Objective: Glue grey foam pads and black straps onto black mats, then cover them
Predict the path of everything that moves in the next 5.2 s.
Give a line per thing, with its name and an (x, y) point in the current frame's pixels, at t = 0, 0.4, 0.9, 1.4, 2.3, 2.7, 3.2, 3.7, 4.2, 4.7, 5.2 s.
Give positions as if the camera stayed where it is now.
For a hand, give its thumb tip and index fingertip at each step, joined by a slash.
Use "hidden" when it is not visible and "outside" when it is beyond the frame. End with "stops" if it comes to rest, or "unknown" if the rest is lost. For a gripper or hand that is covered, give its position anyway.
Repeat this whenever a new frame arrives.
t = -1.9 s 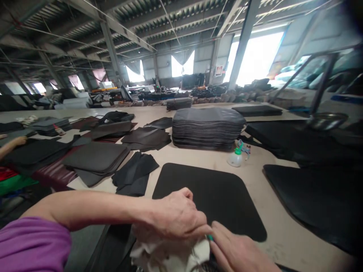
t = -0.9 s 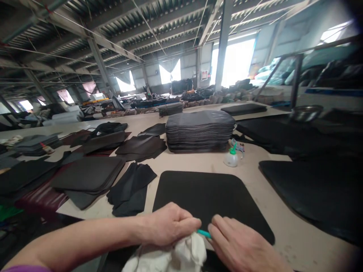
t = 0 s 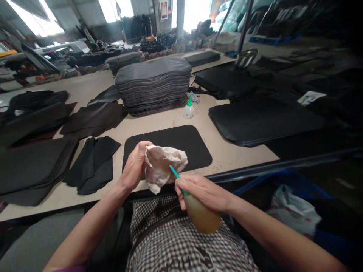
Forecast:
white cloth rag: (173, 175) (183, 167) (181, 160) (204, 130) (208, 109) (210, 101) stops
amber glue bottle with green nozzle: (200, 211) (213, 212) (258, 218) (289, 225) (298, 222) (294, 208) (231, 194) (183, 180) (180, 157) (165, 150) (148, 152)
right hand: (177, 179)/(180, 196) (189, 178)/(189, 192) (238, 180)/(232, 195) (277, 191)/(264, 203) (293, 197)/(278, 207) (287, 180)/(276, 192) (215, 162)/(199, 164) (195, 165)/(175, 160) (182, 154)/(181, 150) (166, 143)/(166, 143) (144, 152)/(148, 145)

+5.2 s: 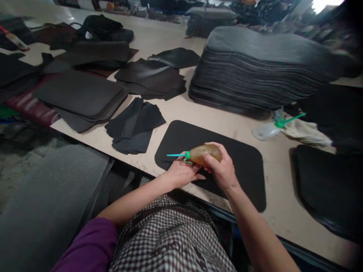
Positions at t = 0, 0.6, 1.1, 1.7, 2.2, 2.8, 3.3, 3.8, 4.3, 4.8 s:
amber glue bottle with green nozzle: (204, 155) (187, 151) (184, 151) (192, 128) (218, 129) (305, 166) (326, 199) (318, 240) (236, 196) (185, 162)
left hand: (204, 178)/(203, 163) (200, 176)/(200, 161) (199, 175)/(200, 160) (202, 177)/(202, 160) (203, 177)/(203, 161) (202, 176)/(206, 163) (203, 177)/(205, 163) (203, 178)/(205, 163) (179, 151)/(183, 142) (138, 147)/(150, 139)
right hand: (203, 154)/(207, 146) (182, 153)/(188, 142) (178, 153)/(184, 141) (186, 128)/(194, 121) (214, 128)/(224, 121) (303, 163)/(321, 161) (332, 199)/(346, 194) (333, 247)/(340, 237) (241, 201)/(246, 191) (183, 163)/(191, 155)

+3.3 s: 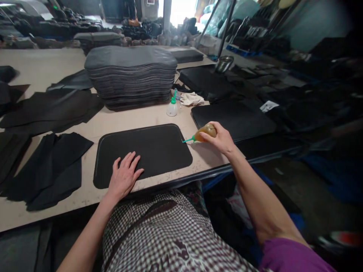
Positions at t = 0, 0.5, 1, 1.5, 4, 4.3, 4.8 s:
amber glue bottle with green nozzle: (206, 134) (214, 158) (167, 166) (119, 168) (250, 146) stops
small clear bottle with green nozzle: (172, 109) (172, 109) (172, 109) (172, 109) (173, 108) (177, 100) (178, 99)
left hand: (142, 169)/(141, 157) (142, 170)/(141, 157) (96, 165)/(107, 153) (39, 190)/(65, 172) (180, 110)/(174, 105) (184, 102)/(177, 97) (172, 117)/(170, 109)
right hand: (201, 133)/(206, 126) (212, 159)/(215, 150) (161, 169)/(166, 159) (106, 172)/(116, 160) (207, 147)/(205, 144) (207, 148)/(204, 147) (207, 149)/(203, 147)

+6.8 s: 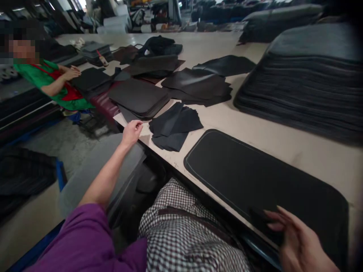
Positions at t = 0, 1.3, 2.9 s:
grey foam pad: (94, 170) (104, 167) (159, 166)
left hand: (141, 126)/(142, 125) (116, 141)/(119, 142) (127, 144)/(124, 133)
right hand: (283, 228)/(279, 208) (207, 174)/(195, 171) (189, 166)/(191, 158)

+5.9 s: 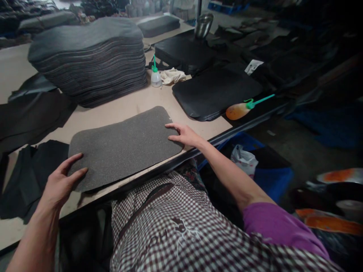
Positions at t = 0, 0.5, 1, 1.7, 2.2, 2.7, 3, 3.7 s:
grey foam pad: (125, 149) (128, 146) (130, 149) stops
right hand: (170, 138)/(165, 126) (168, 139)/(164, 129) (165, 142)/(163, 142) (164, 141)/(164, 141) (166, 141)/(164, 141) (162, 147)/(162, 142) stops

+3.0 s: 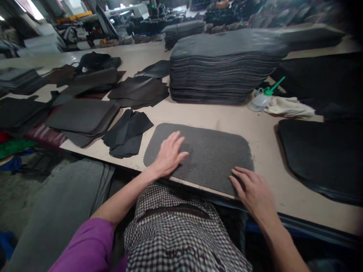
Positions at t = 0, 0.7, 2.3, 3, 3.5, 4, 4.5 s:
amber glue bottle with green nozzle: hidden hidden outside (258, 176) (174, 150) (159, 150) (165, 144)
left hand: (185, 155)/(184, 140) (172, 142)/(164, 129) (186, 174)/(186, 156) (187, 175)/(186, 156) (186, 173)/(184, 158) (184, 168)/(181, 151) (184, 168)/(181, 155)
right hand: (231, 179)/(232, 172) (231, 179)/(231, 172) outside unknown

